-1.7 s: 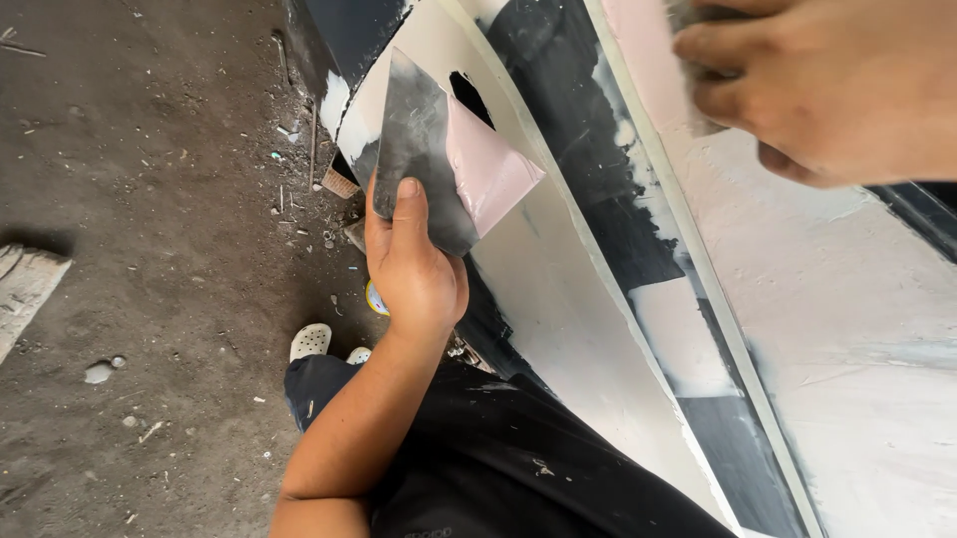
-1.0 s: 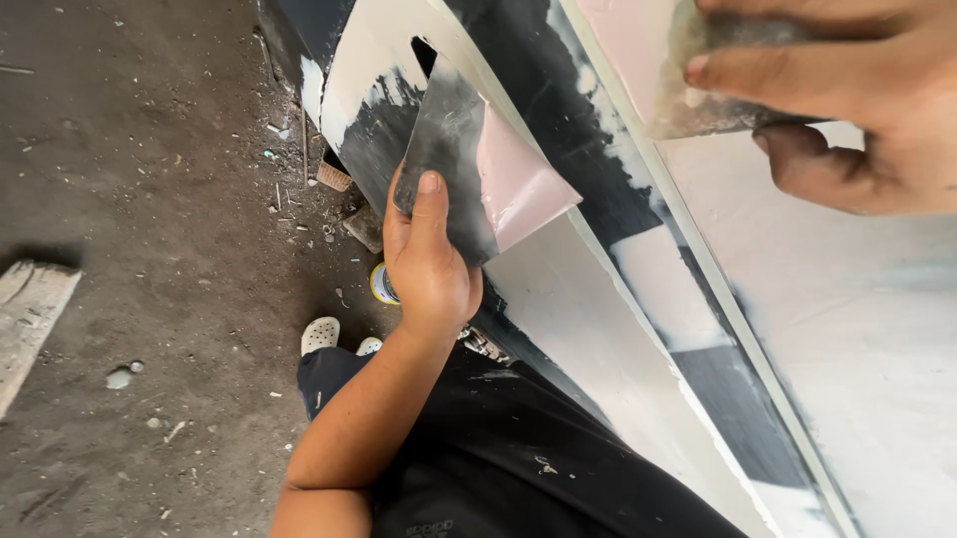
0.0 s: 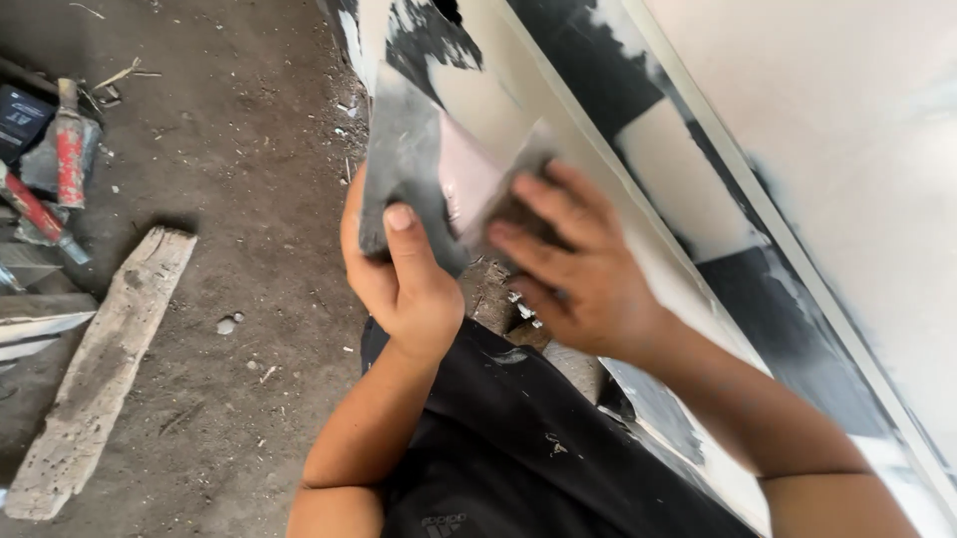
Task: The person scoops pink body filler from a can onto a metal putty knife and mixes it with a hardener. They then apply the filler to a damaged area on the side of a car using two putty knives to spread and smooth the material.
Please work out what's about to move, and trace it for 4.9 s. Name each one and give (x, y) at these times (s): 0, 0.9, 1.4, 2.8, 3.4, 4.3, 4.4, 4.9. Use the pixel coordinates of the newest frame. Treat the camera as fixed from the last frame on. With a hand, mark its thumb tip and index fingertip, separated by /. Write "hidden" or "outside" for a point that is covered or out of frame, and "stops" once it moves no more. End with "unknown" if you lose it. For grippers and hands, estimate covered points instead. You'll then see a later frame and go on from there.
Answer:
large gray metal putty blade: (423, 167) (459, 164) (513, 158) (518, 134) (434, 90) (482, 160) (484, 157) (493, 159)
small stained metal putty blade: (516, 187) (603, 68) outside (679, 63) (736, 46) (758, 24) (749, 39) (730, 19)
left hand: (388, 210)/(369, 166) (402, 175)/(411, 134) (462, 157)/(474, 120) (473, 162)/(475, 101) (399, 155)/(373, 98) (443, 197)/(439, 146) (445, 195)/(440, 144) (453, 197)/(452, 146)

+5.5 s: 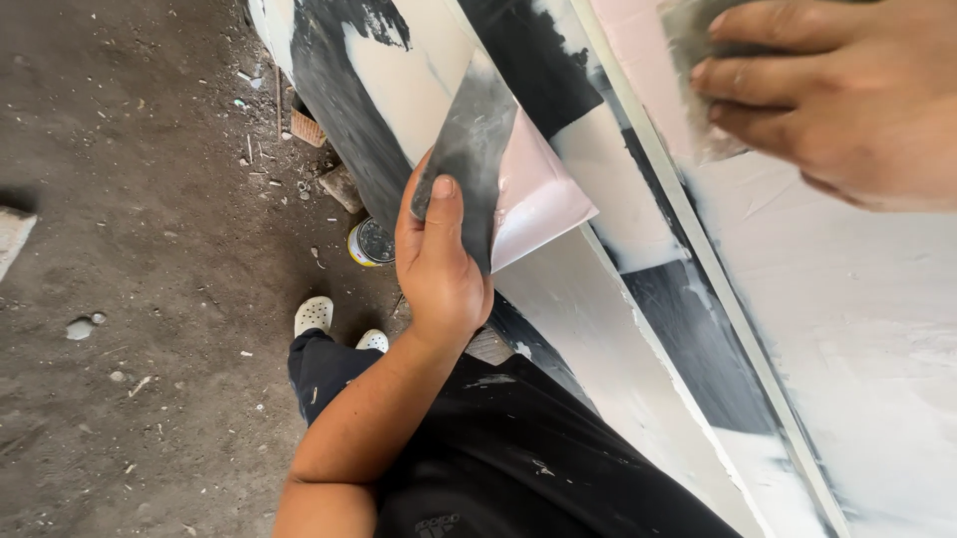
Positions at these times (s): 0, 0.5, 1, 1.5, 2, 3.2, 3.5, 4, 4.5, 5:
large gray metal putty blade: (495, 167) (499, 116) (437, 141) (444, 167) (462, 168) (521, 237) (473, 296) (533, 302) (549, 284) (561, 286)
small stained metal putty blade: (721, 78) (662, 130) (733, 122) (681, 94) (744, 103) (652, 291) (762, 275) (731, 160) (745, 146) (754, 190)
left hand: (441, 186)/(457, 140) (457, 182)/(453, 115) (363, 190)/(359, 133) (387, 212)/(386, 151) (410, 208)/(412, 146) (484, 292)/(472, 226) (435, 351)/(411, 284) (494, 334)/(489, 280) (511, 314)/(511, 261) (522, 317)/(523, 265)
right hand: (796, 132)/(722, 103) (674, 259)/(612, 195) (789, 190)/(731, 144) (766, 164)/(679, 127) (825, 182)/(739, 141) (615, 376)/(611, 335) (753, 335)/(731, 303) (786, 219)/(733, 194) (817, 206)/(758, 172) (810, 255)/(760, 223)

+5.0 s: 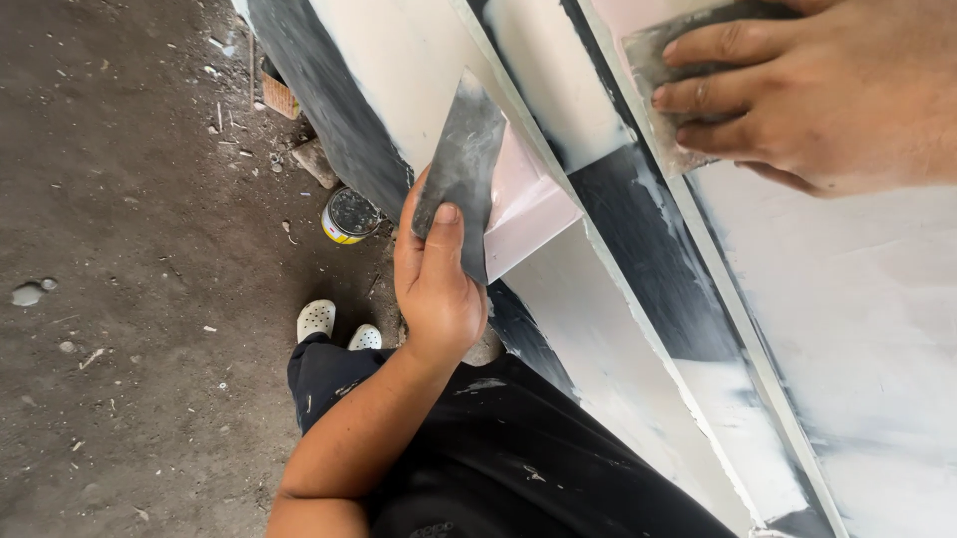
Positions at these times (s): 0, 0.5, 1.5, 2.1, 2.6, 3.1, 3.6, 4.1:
large gray metal putty blade: (487, 182) (492, 189) (443, 219) (480, 218) (537, 236) (509, 248) (590, 299) (594, 275)
small stained metal putty blade: (691, 87) (656, 156) (718, 149) (766, 158) (662, 239) (746, 196) (718, 198) (764, 245)
left hand: (444, 212)/(448, 162) (462, 216)/(463, 158) (409, 264)/(411, 218) (440, 260)/(436, 204) (527, 287)/(534, 231) (442, 274)/(448, 234) (552, 290)/(566, 262) (542, 287)/(566, 253)
right hand: (748, 152)/(700, 125) (672, 268)/(628, 206) (790, 209)/(717, 181) (843, 222)/(769, 195) (673, 337)/(622, 299) (802, 272)/(741, 237) (789, 280)/(747, 255) (808, 334)/(752, 294)

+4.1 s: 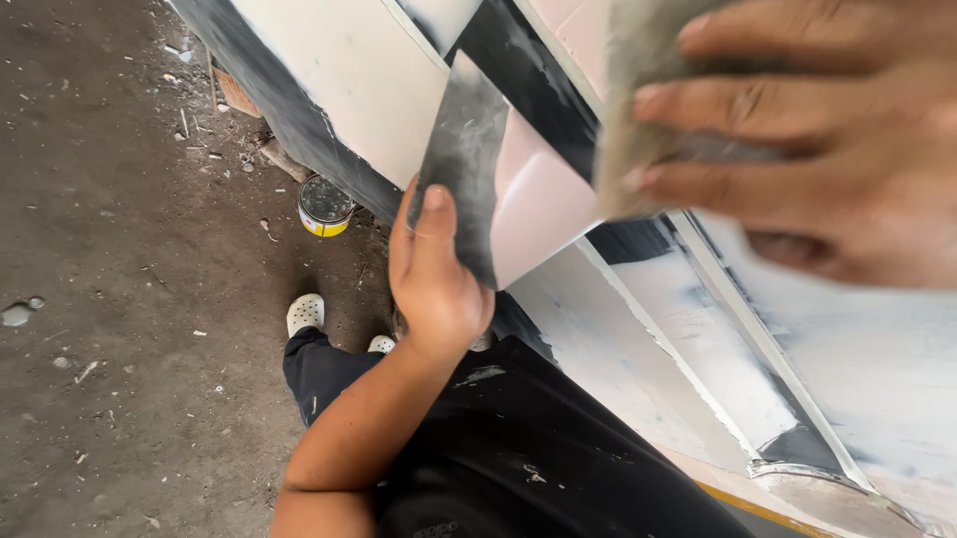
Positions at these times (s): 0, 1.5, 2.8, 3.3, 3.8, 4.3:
large gray metal putty blade: (496, 176) (476, 218) (488, 255) (529, 257) (573, 321) (488, 309)
small stained metal putty blade: (673, 105) (727, 112) (700, 148) (753, 179) (696, 319) hidden
left hand: (436, 195)/(465, 158) (423, 248)/(448, 211) (449, 306)/(460, 256) (481, 307)/(491, 247) (560, 386)/(562, 314) (439, 379)/(435, 318)
right hand: (742, 203)/(667, 164) (810, 172)/(738, 148) (796, 211)/(712, 182) (829, 235)/(743, 208) (695, 400)/(667, 378) unknown

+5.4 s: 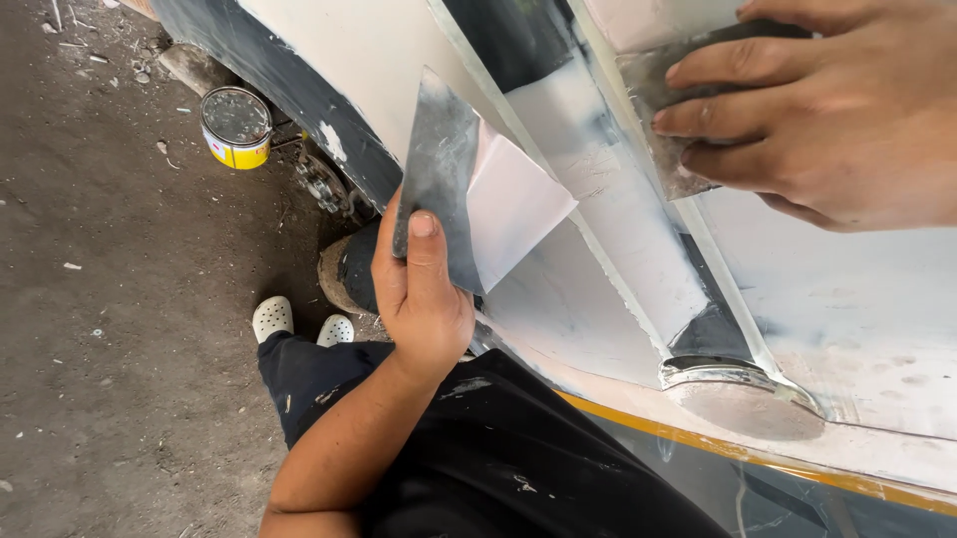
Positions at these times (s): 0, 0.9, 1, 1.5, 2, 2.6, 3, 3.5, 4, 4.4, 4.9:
large gray metal putty blade: (471, 187) (483, 206) (450, 203) (472, 211) (497, 209) (518, 232) (592, 273) (511, 351) (537, 288) (551, 282) (570, 289)
small stained metal putty blade: (688, 108) (617, 227) (651, 227) (727, 128) (730, 124) (747, 153) (713, 207) (691, 288) (776, 213) (757, 203) (772, 245)
left hand: (416, 220)/(436, 171) (455, 270)/(468, 213) (421, 283)/(414, 214) (430, 272)/(434, 214) (454, 267)/(461, 211) (477, 280)/(481, 227) (546, 321)/(562, 264) (539, 421)/(499, 343) (504, 350)/(482, 282) (519, 340)/(506, 274) (532, 342)/(529, 274)
right hand: (761, 175)/(707, 149) (625, 313)/(578, 287) (654, 309)/(603, 279) (787, 199)/(729, 175) (784, 197)/(727, 169) (830, 223)/(750, 207) (775, 297)/(706, 262) (703, 372)/(657, 341) (839, 293)/(787, 265) (836, 276)/(765, 243) (828, 320)/(772, 298)

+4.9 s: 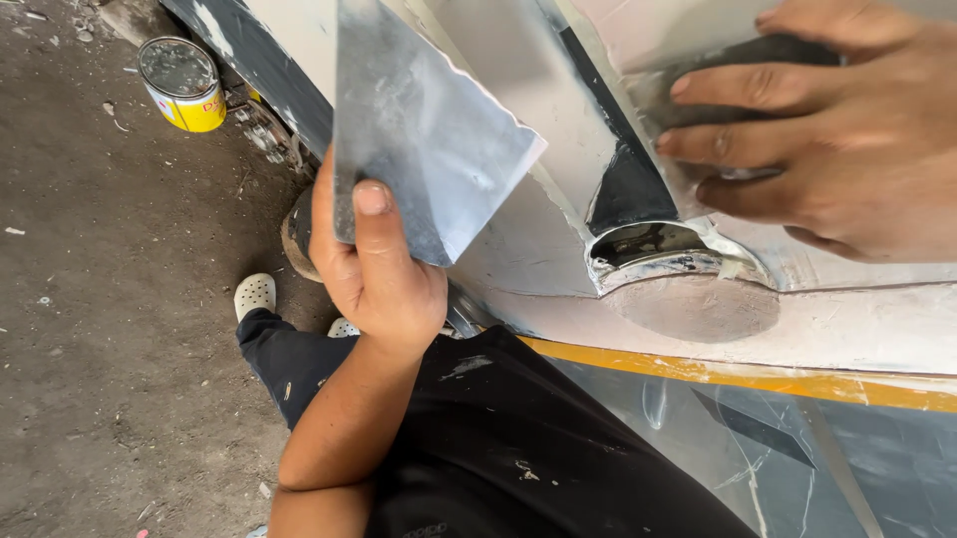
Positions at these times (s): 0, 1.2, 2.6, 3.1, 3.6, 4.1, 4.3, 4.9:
large gray metal putty blade: (419, 138) (435, 332) (307, 307) (281, 255) (354, 269) (468, 360) (400, 382) (500, 392)
small stained metal putty blade: (703, 123) (538, 274) (446, 274) (396, 340) (439, 359) (492, 361) (510, 373) (545, 362)
left hand: (366, 194)/(376, 127) (369, 332)/(385, 290) (223, 286)/(251, 262) (217, 245)/(245, 226) (290, 271)/(300, 251) (458, 384)/(447, 348) (402, 425)/(371, 386) (483, 417)/(465, 382)
right hand: (770, 202)/(709, 189) (521, 365)/(503, 298) (492, 315)/(453, 259) (451, 375)/(421, 282) (485, 362)/(448, 306) (508, 402)/(481, 397) (527, 409)/(512, 416) (552, 409)/(551, 373)

